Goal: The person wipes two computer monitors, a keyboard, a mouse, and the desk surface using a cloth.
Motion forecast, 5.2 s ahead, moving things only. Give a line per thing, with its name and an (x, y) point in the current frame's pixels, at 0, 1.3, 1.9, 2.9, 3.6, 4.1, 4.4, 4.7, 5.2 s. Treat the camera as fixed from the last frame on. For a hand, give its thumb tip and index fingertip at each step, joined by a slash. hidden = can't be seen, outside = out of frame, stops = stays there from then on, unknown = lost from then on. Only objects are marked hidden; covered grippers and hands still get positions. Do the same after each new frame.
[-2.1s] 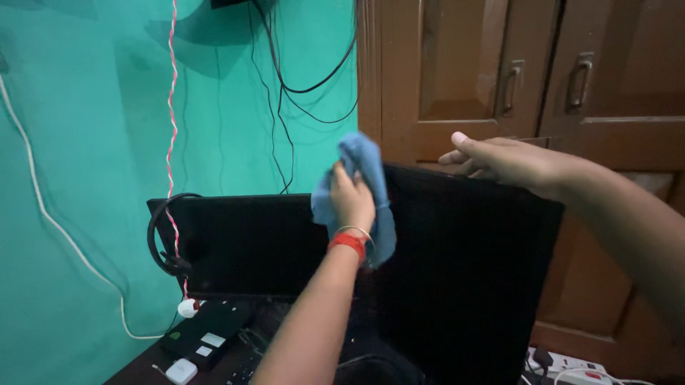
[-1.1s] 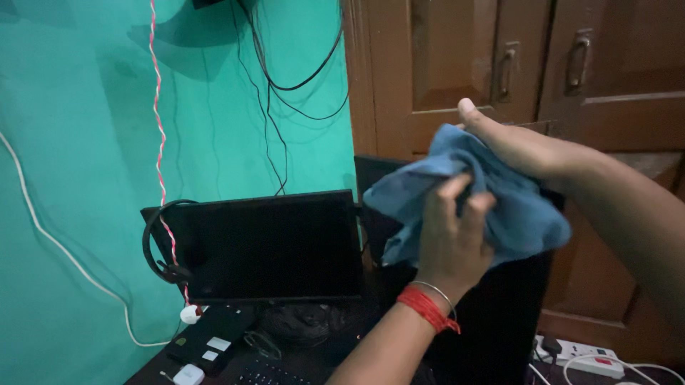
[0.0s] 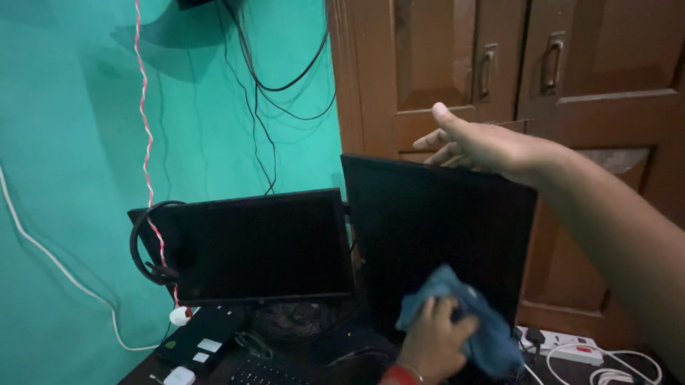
blue cloth: (460, 319) (391, 250) (309, 217) (263, 260) (303, 253) (254, 236) (262, 190) (260, 217) (240, 229)
left hand: (462, 343)/(468, 318) (371, 231)/(363, 215) (312, 203)/(305, 165) (238, 245)/(213, 225) (286, 225)/(273, 213) (246, 187)/(224, 179) (204, 212)/(200, 204) (215, 206)/(216, 202) (226, 212)/(219, 203)
right hand: (430, 112)/(425, 141) (417, 137)/(416, 156) (421, 142)/(428, 157) (425, 165)/(443, 147) (412, 188)/(417, 152) (274, 223)/(285, 214) (312, 153)/(307, 142) (303, 190)/(294, 175) (247, 219)/(249, 198)

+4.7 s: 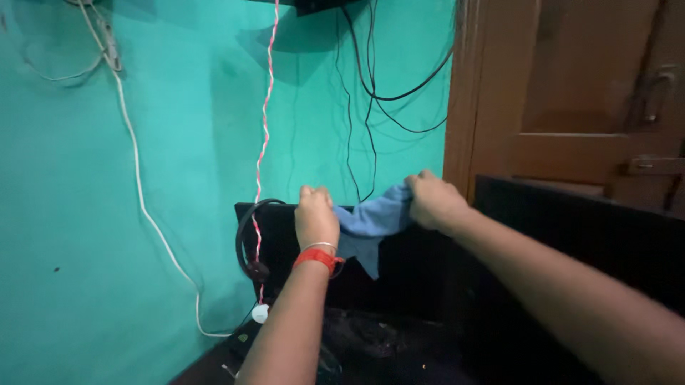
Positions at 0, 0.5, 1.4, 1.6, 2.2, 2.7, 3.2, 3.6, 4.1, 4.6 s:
blue cloth: (369, 225) (341, 233) (422, 270) (436, 234) (445, 299) (417, 329) outside outside outside (333, 378)
left hand: (325, 207)/(327, 203) (331, 213)/(324, 204) (421, 232)/(401, 201) (433, 215)/(403, 183) (439, 280)/(443, 260) (384, 313)/(386, 300) outside/(357, 382) outside outside outside
right hand: (421, 203)/(409, 184) (350, 224)/(352, 202) (438, 214)/(429, 198) (464, 179)/(452, 158) (472, 259)/(460, 237) (476, 334)/(466, 316) outside outside outside outside/(328, 373)

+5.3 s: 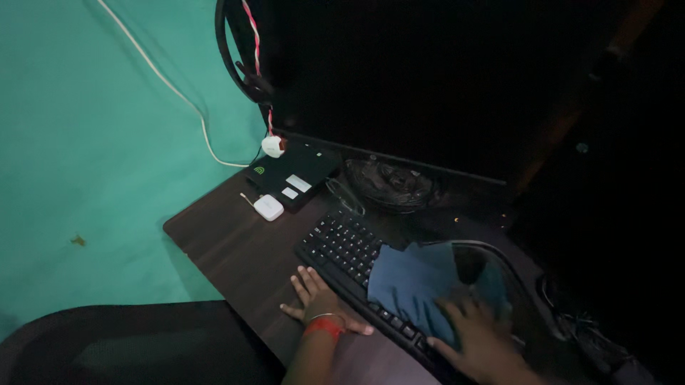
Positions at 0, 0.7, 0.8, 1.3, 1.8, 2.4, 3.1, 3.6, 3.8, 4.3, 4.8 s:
blue cloth: (428, 283) (366, 252) (356, 246) (349, 227) (345, 227) (407, 276) (468, 304) (500, 325) (519, 336) (560, 363) (560, 363)
left hand: (371, 333)/(308, 268) (364, 334)/(317, 274) (364, 335)/(318, 283) (353, 329)/(305, 277) (338, 307)/(311, 276) (325, 309)/(306, 280) (365, 348)/(300, 280) (377, 310)/(381, 266) (443, 321)/(437, 269) (460, 322)/(453, 278) (465, 307)/(440, 281)
right hand: (431, 341)/(440, 295) (351, 299)/(326, 276) (340, 290)/(314, 267) (318, 246)/(309, 221) (322, 251)/(310, 234) (394, 322)/(383, 290) (461, 349)/(452, 313) (522, 368)/(512, 340) (542, 367)/(534, 346) outside outside

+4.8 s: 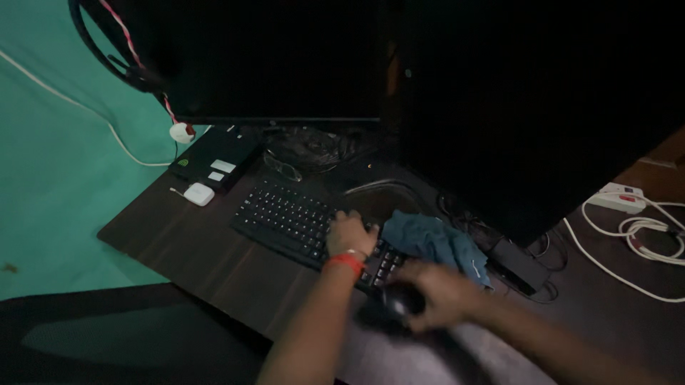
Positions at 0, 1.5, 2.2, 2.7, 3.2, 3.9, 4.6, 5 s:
blue cloth: (433, 244) (389, 200) (344, 185) (353, 188) (353, 180) (361, 178) (385, 198) (360, 152)
black computer mouse: (404, 298) (363, 236) hidden hidden hidden hidden hidden hidden
left hand: (375, 231)/(355, 217) (336, 208)/(367, 213) (352, 206)/(380, 200) (361, 194)/(382, 181) (364, 193)/(388, 187) (366, 208)/(381, 195) (355, 166)/(370, 187) (334, 131)/(363, 139)
right hand: (410, 326)/(389, 284) (402, 215)/(415, 181) (348, 218)/(356, 185) (368, 194)/(370, 170) (361, 200)/(354, 180) (370, 203)/(359, 190) (396, 172)/(396, 163) (355, 159)/(360, 129)

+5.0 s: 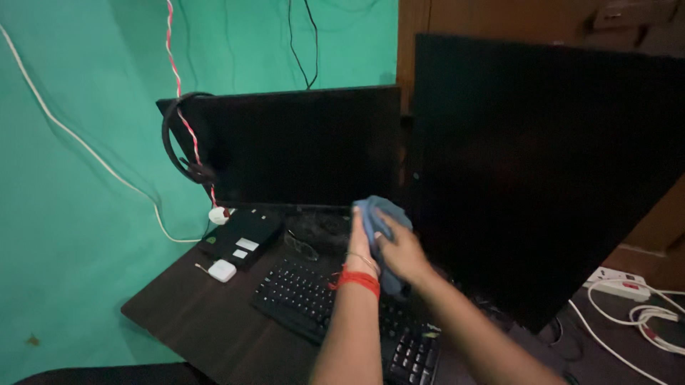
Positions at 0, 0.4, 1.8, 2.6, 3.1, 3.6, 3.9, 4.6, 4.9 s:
blue cloth: (383, 230) (393, 270) (400, 259) (383, 236) (379, 255) (426, 319) (414, 284) (411, 263) (404, 291)
black computer mouse: hidden (375, 259) (384, 259) hidden hidden (359, 251) (373, 250) (373, 259) (374, 246)
left hand: (360, 210)/(385, 217) (360, 239)/(395, 239) (369, 232)/(395, 233) (378, 239)/(397, 237) (361, 239)/(380, 239) (331, 229)/(336, 239) (348, 224)/(346, 241) (342, 234)/(349, 247) (360, 228)/(375, 237)
right hand: (380, 235)/(383, 210) (383, 243)/(385, 220) (398, 252)/(403, 226) (386, 259)/(379, 229) (378, 275)/(383, 230) (449, 319)/(436, 290) (401, 284)/(400, 248) (409, 248)/(412, 215) (394, 258)/(400, 226)

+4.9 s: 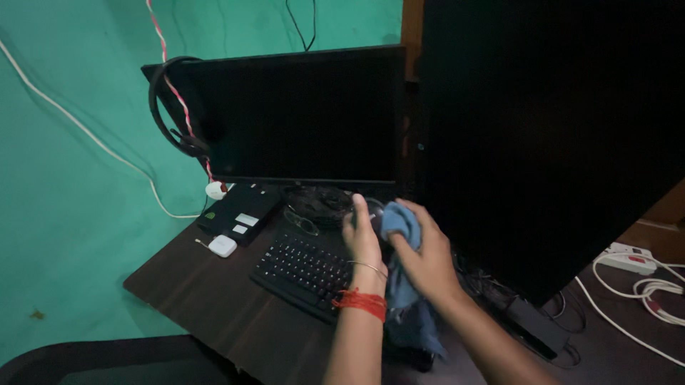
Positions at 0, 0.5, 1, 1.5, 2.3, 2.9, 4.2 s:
blue cloth: (405, 267) (406, 251) (402, 233) (418, 241) (404, 258) (418, 258) (462, 304)
left hand: (358, 203)/(374, 213) (371, 204)/(386, 214) (379, 215)/(398, 210) (398, 219)/(396, 209) (372, 210)/(391, 225) (392, 222)/(397, 218) (361, 193)/(358, 193)
right hand: (394, 234)/(401, 201) (408, 226)/(429, 200) (397, 226)/(403, 195) (410, 208)/(402, 193) (387, 242)/(401, 209) (395, 240)/(408, 192) (445, 304)/(446, 269)

